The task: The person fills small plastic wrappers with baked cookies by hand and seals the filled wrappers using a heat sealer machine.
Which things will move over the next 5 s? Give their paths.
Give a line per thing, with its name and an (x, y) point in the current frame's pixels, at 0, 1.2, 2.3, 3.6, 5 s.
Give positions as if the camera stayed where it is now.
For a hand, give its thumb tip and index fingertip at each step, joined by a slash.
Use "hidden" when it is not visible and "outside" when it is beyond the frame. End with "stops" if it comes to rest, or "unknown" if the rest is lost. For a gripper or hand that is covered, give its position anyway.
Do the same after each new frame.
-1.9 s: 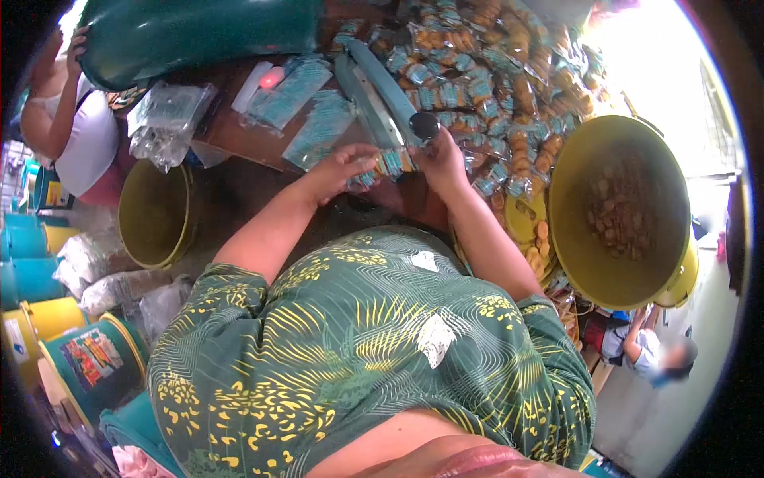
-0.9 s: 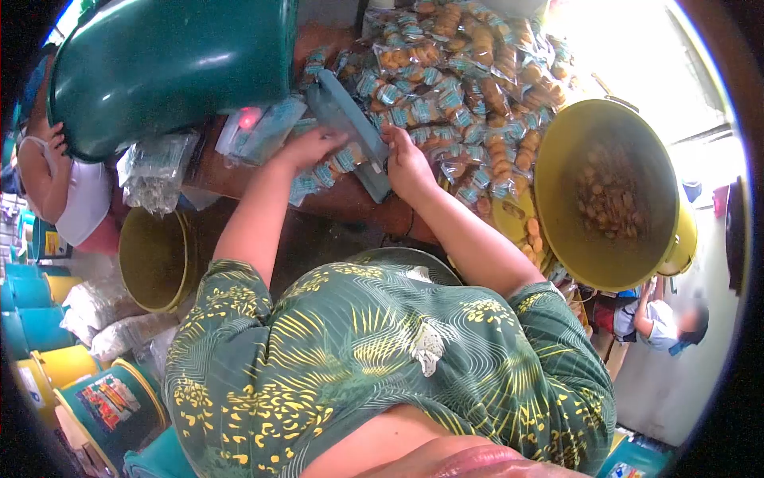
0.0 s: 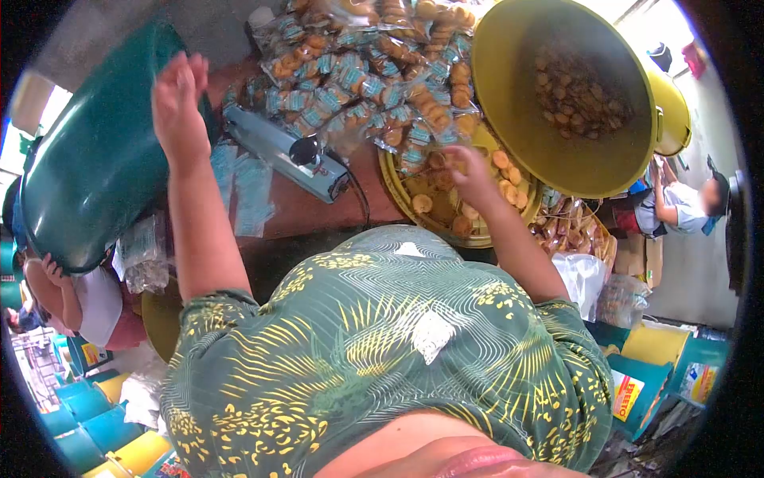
clear cookie wrapper with teal print: hidden (346, 165) (390, 187) (409, 192) (401, 192)
round baked cookies: (454, 163) (400, 204) (440, 175) hidden hidden
left hand: (183, 68)/(187, 58) (350, 177)/(328, 119) (394, 170)/(398, 164) (401, 209)/(417, 187) (395, 209)/(410, 186)
right hand: (448, 164)/(446, 150) (408, 212)/(395, 195) (440, 183)/(445, 166) (502, 189)/(503, 178) (484, 195)/(497, 190)

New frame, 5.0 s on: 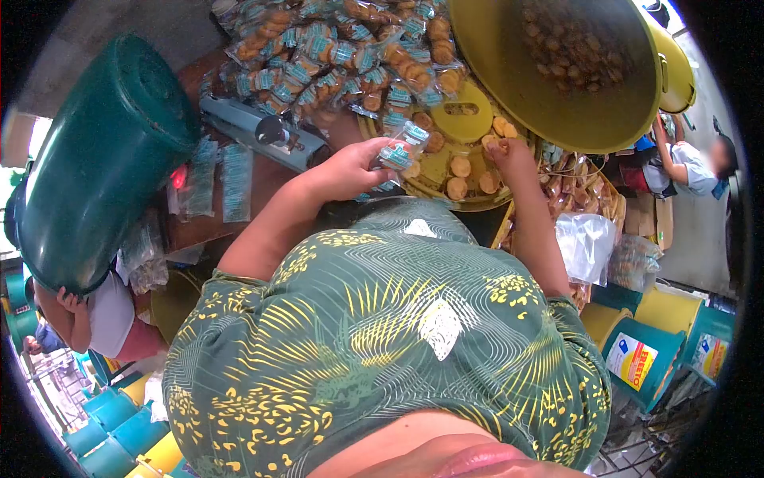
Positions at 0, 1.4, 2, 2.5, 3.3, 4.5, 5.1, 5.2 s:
clear cookie wrapper with teal print: (396, 157) (396, 150) (363, 143) (381, 155) (354, 134) (400, 129) (323, 183) (309, 174)
round baked cookies: (492, 145) (413, 126) hidden hidden hidden hidden hidden hidden
left hand: (391, 176)/(406, 149) (409, 168)/(409, 140) (373, 167)/(381, 136) (387, 183)/(401, 145) (361, 149)/(369, 126) (368, 159)/(376, 122) (263, 173)/(309, 158) (294, 181)/(303, 163)
right hand: (488, 152)/(502, 146) (416, 132)/(425, 128) (444, 143)/(431, 129) (402, 125)/(402, 120) (456, 172)/(464, 157) (438, 97)/(448, 94) (332, 146)/(326, 97) (314, 143)/(307, 106)

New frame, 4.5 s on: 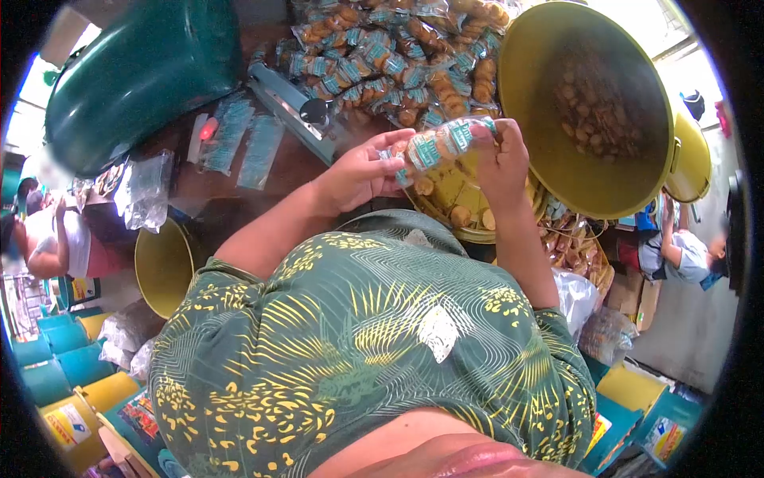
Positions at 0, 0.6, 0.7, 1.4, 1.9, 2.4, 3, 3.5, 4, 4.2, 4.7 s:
clear cookie wrapper with teal print: (434, 146) (353, 173) (338, 164) (335, 149) (316, 148) outside hidden hidden hidden hidden hidden
clear cookie wrapper with teal print: hidden hidden hidden hidden hidden hidden hidden (240, 101) (226, 90) (237, 84) (440, 175)
blue heat sealer: (296, 112) (296, 112) (296, 112) (337, 106) (329, 106) (325, 111) stops
round baked cookies: hidden hidden hidden hidden hidden (474, 163) (535, 165) (536, 194) (531, 187) (530, 189) (535, 169)
left hand: (402, 161)/(414, 134) (304, 146)/(346, 148) (324, 166)/(334, 153) (324, 137)/(329, 133) (330, 124)/(336, 131) outside (270, 134)/(258, 131) (233, 113)/(230, 118) (229, 88)/(225, 95) (243, 81)/(245, 87) (435, 163)/(452, 144)
right hand: (474, 127)/(483, 128) (371, 143)/(379, 99) (352, 138)/(356, 103) (393, 120)/(384, 92) (372, 124)/(362, 107) (473, 162)/(475, 148) (533, 168)/(542, 162) (533, 195)/(538, 183) (529, 189)/(535, 176) (526, 196)/(531, 179) (542, 182)/(552, 166)

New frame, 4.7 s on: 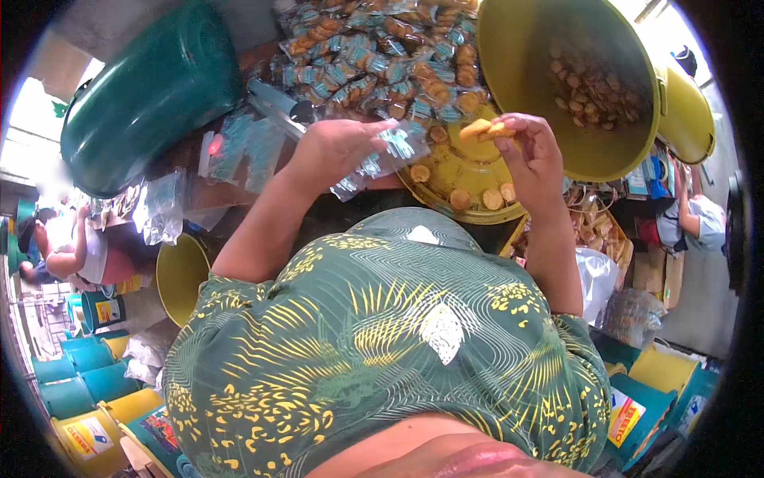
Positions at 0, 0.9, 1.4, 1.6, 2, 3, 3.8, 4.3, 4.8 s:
clear cookie wrapper with teal print: (384, 155) (445, 171) (440, 183) (440, 180) (436, 180) (436, 168) (440, 182) (442, 181) (422, 171)
round baked cookies: (510, 191) (507, 190) (480, 165) (474, 159) (475, 167) hidden hidden hidden hidden
left hand: (378, 145)/(390, 124) (444, 192)/(456, 175) (441, 196)/(448, 178) (442, 198)/(452, 183) (444, 190)/(452, 174) (440, 183)/(451, 161) (449, 194)/(459, 170) (453, 195)/(463, 173) (427, 195)/(440, 167)
right hand: (494, 142)/(501, 123) (513, 179)/(517, 172) (487, 167)/(494, 159) (482, 160)/(487, 155) (485, 167)/(488, 161) (486, 198)/(488, 189) (468, 153)/(471, 154) (462, 153)/(466, 152) (456, 182)/(463, 176)

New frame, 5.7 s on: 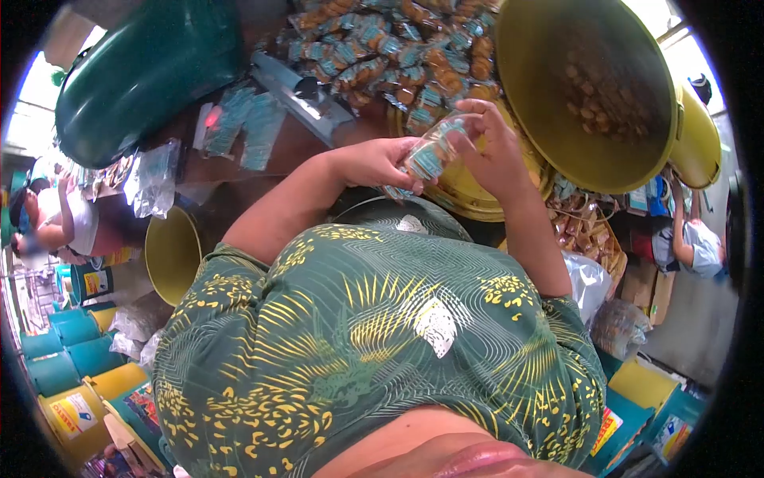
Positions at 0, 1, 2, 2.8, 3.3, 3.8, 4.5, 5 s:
clear cookie wrapper with teal print: (430, 155) (397, 132) (409, 162) hidden hidden hidden hidden hidden
clear cookie wrapper with teal print: hidden hidden hidden hidden hidden (237, 87) (230, 81) (260, 173)
blue heat sealer: (302, 99) (407, 91) (306, 89) stops
round baked cookies: hidden hidden hidden hidden hidden (535, 165) (519, 178) (511, 177)
left hand: (422, 190)/(440, 158) (407, 135)/(406, 125) (388, 181)/(399, 159) (203, 117)/(209, 104) (189, 166)/(195, 157) (245, 98)/(223, 97) (232, 91)/(218, 57) (264, 187)/(272, 179)
right hand: (454, 132)/(459, 106) (468, 108)/(464, 75) (478, 125)/(484, 108) (620, 103)/(641, 108) (585, 94)/(594, 96) (527, 170)/(544, 160) (516, 194)/(537, 182) (504, 180)/(518, 178)

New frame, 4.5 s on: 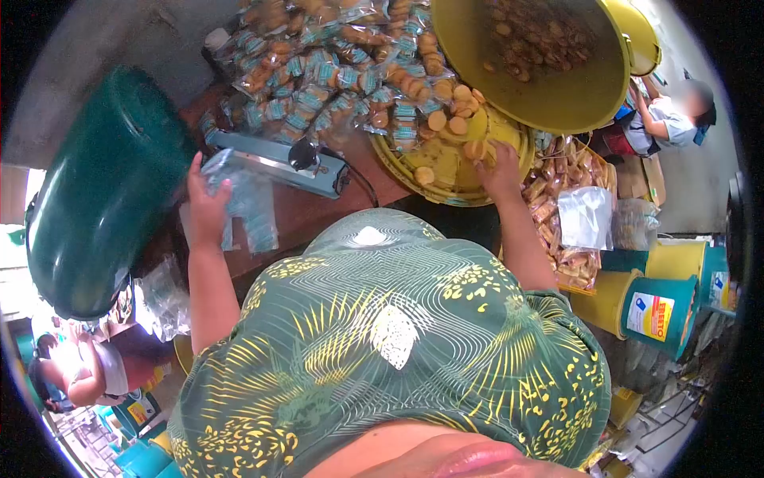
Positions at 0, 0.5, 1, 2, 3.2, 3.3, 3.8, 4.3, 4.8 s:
clear cookie wrapper with teal print: (218, 173) (300, 229) (273, 216) (427, 164) (450, 170) (453, 170) (450, 169) (443, 148) (448, 159)
round baked cookies: (476, 149) (469, 152) (454, 129) (444, 144) hidden hidden hidden hidden hidden
round baked cookies: hidden hidden hidden hidden (468, 139) (469, 143) (456, 151) hidden hidden
round baked cookies: hidden hidden hidden hidden hidden hidden hidden (468, 154) (461, 135)
left hand: (225, 181)/(198, 155) (310, 238)/(311, 231) (264, 196)/(270, 194) (423, 168)/(425, 137) (466, 171)/(462, 161) (468, 172)/(464, 162) (472, 175)/(461, 151) (455, 168)/(450, 145) (458, 179)/(455, 154)
right hand: (480, 162)/(491, 144) (466, 158)/(474, 150) (452, 129)/(457, 120) (453, 150)/(449, 130) (471, 136)/(465, 125) (472, 136)/(464, 126) (460, 144)/(460, 139) (467, 153)/(468, 143) (468, 122)/(460, 124)

